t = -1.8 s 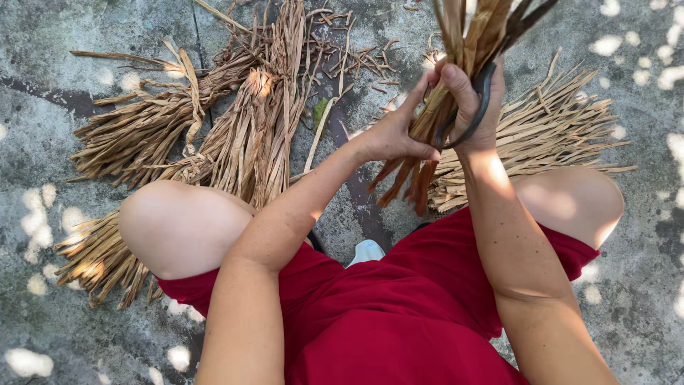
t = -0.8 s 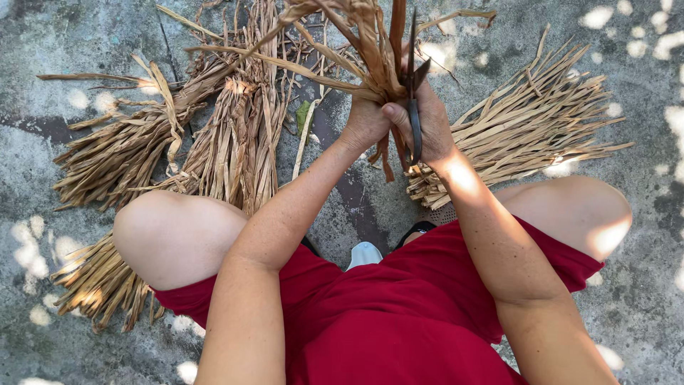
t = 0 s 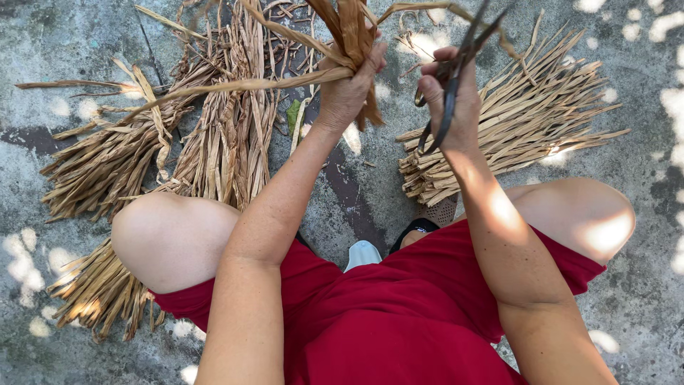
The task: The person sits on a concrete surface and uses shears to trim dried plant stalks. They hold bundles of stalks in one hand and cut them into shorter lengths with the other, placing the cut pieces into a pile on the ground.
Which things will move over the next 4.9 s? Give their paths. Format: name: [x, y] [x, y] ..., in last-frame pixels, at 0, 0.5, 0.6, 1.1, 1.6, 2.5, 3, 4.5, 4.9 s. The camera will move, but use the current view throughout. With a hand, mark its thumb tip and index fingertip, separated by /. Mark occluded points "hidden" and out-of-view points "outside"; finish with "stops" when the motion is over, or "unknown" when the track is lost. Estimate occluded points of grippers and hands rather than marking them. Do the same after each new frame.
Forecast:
black metal shears: [457, 70] [476, 66] [482, 64] [378, 155] [449, 93] [356, 130] [368, 147] [362, 112] [375, 120]
bunch of dried stalks with ragged tips: [353, 53] [313, 68] [312, 56] [291, 72] [272, 86] [269, 108] [246, 103] [250, 73] [232, 80]
left hand: [382, 54]/[381, 57] [344, 76]/[343, 72] [336, 54]/[333, 41] [297, 32]/[296, 45] [260, 50]/[266, 36] [272, 97]/[294, 51] [233, 64]/[255, 22] [262, 48]/[241, 29] [219, 40]/[206, 29]
right hand: [421, 77]/[431, 57] [442, 76]/[452, 54] [443, 74]/[457, 50] [370, 158]/[371, 142] [418, 113]/[421, 95] [335, 162]/[342, 134] [355, 184]/[356, 163] [336, 132]/[359, 122] [354, 142]/[374, 132]

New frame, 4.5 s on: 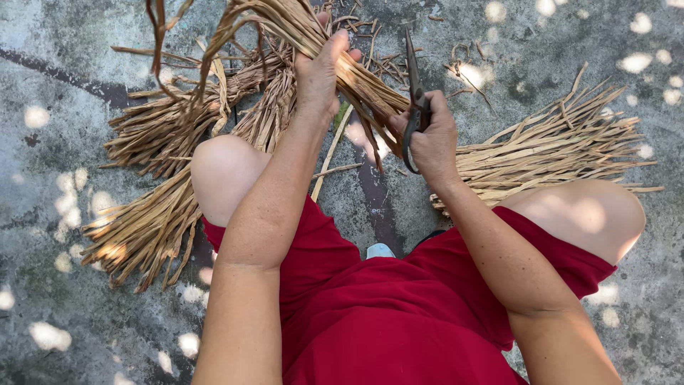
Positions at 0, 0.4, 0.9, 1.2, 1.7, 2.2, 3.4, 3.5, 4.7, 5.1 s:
black metal shears: [417, 104] [427, 113] [434, 106] [419, 113] [408, 116] [420, 119] [397, 190] [398, 193] [439, 108] [440, 106]
bunch of dried stalks with ragged tips: [326, 53] [309, 58] [342, 64] [340, 69] [327, 72] [333, 65] [316, 60] [322, 61] [345, 96] [344, 98]
left hand: [341, 36]/[325, 20] [306, 23]/[295, 16] [347, 31]/[339, 19] [340, 25]/[351, 39] [332, 46]/[331, 65] [340, 37]/[350, 11] [309, 6]/[323, 13] [316, 12]/[333, 21] [364, 105]/[362, 107] [363, 105]/[363, 107]
right hand: [390, 118]/[412, 112] [403, 131]/[423, 125] [407, 110]/[409, 106] [401, 140]/[400, 122] [385, 149]/[394, 133] [397, 141]/[407, 124] [379, 200]/[382, 186] [380, 205]/[381, 186] [418, 137]/[421, 110] [420, 132]/[424, 116]

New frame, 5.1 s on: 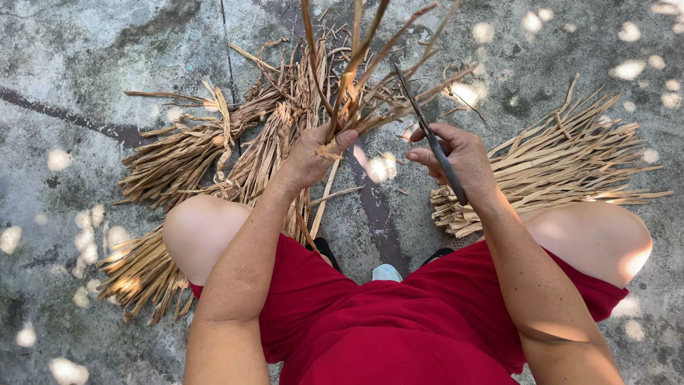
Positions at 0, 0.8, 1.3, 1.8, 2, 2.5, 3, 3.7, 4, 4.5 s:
black metal shears: [427, 130] [423, 138] [439, 130] [485, 111] [488, 106] [508, 98] [407, 165] [439, 127] [440, 127] [446, 129]
bunch of dried stalks with ragged tips: [337, 128] [338, 130] [343, 141] [323, 128] [321, 129] [306, 128] [310, 129] [318, 128] [308, 128] [289, 119]
left hand: [354, 134]/[356, 135] [353, 134]/[352, 139] [361, 151]/[355, 153] [342, 135]/[341, 133] [339, 137]/[337, 135] [319, 126]/[331, 131] [330, 132]/[336, 129] [337, 137]/[334, 133] [328, 127]/[330, 118] [300, 116]/[310, 116]
right hand: [410, 156]/[413, 141] [407, 162]/[411, 154] [419, 146]/[422, 134] [460, 117]/[462, 107] [467, 111]/[469, 96] [485, 97]/[481, 95] [401, 173]/[385, 175] [422, 136]/[420, 132] [419, 140]/[425, 130] [428, 132]/[428, 128]

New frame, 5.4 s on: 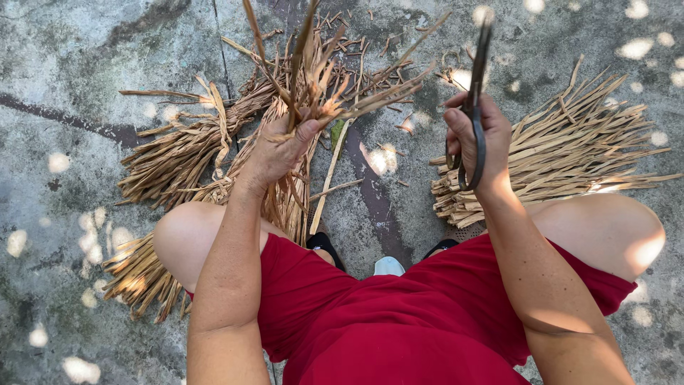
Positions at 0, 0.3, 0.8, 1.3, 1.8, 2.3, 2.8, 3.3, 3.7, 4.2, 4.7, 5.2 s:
black metal shears: [472, 107] [469, 107] [473, 108] [473, 108] [476, 101] [426, 139] [386, 151] [447, 120] [511, 87] [512, 90] [424, 127] [416, 126]
bunch of dried stalks with ragged tips: [299, 120] [322, 131] [324, 136] [321, 137] [322, 136] [317, 126] [325, 127] [322, 130] [343, 152] [356, 161] [309, 105] [387, 112]
left hand: [317, 122]/[326, 115] [339, 141]/[341, 131] [342, 144]/[339, 136] [339, 143]/[335, 134] [341, 141]/[334, 136] [333, 133]/[330, 128] [343, 135]/[336, 128] [341, 136]/[332, 124] [355, 165]/[356, 149] [363, 177]/[366, 155] [320, 93]/[329, 110] [353, 87]/[362, 57]
right hand: [447, 111]/[450, 105] [443, 116]/[449, 103] [442, 125]/[452, 100] [439, 124]/[455, 96] [445, 116]/[456, 102] [405, 161]/[419, 126] [371, 177]/[384, 145] [417, 125]/[427, 110] [488, 99]/[487, 81] [483, 97]/[488, 90] [392, 159]/[405, 108] [374, 146]/[389, 114]

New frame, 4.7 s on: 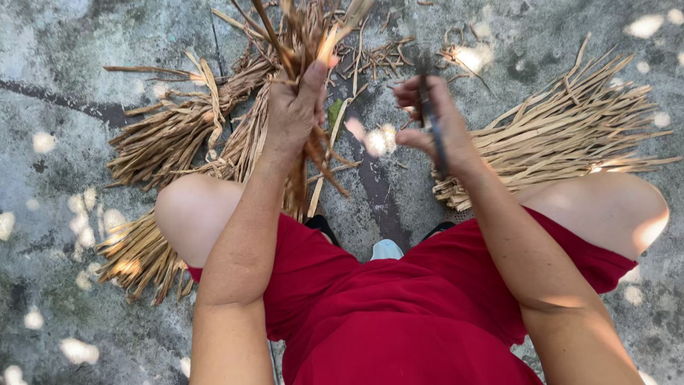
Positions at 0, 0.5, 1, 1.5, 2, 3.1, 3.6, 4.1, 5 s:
black metal shears: [427, 105] [419, 103] [564, 151] outside outside hidden hidden [605, 107] [604, 101]
bunch of dried stalks with ragged tips: [308, 80] [390, 87] [518, 146] [493, 116] [562, 125] hidden hidden hidden hidden
bunch of long dried stalks: hidden hidden hidden hidden hidden hidden hidden [297, 131] [308, 115]
left hand: [319, 67]/[329, 85] [356, 58]/[365, 27] [501, 196]/[496, 175] [513, 132]/[508, 121] [550, 147]/[545, 124] [422, 170]/[423, 146] [264, 143]/[264, 144] [320, 160]/[292, 147] [306, 172]/[295, 165]
right hand: [394, 138]/[408, 84] [376, 124]/[392, 90] unknown

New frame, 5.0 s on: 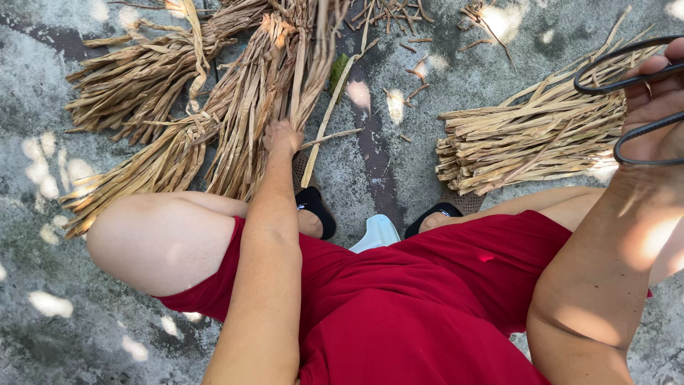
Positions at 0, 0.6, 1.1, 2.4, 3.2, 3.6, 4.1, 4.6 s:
black metal shears: [641, 96] [630, 92] [637, 95] [415, 122] [441, 136] [509, 98] [510, 87] [529, 69]
bunch of long dried stalks: [308, 70] [292, 39] [317, 57] [378, 26] [313, 11] [328, 46] [331, 57] [335, 59]
left hand: [302, 135]/[290, 126] [311, 29]/[306, 18] [340, 54]/[336, 51] outside/[399, 10] outside [369, 40]/[372, 30] [377, 56]/[379, 45] [378, 71]/[378, 57]
right hand: outside/[669, 71] [683, 70]/[656, 71] outside/[667, 69] [379, 146]/[389, 105] [411, 136]/[417, 118] [472, 115]/[487, 74] [470, 106]/[489, 62] [486, 97]/[506, 54]

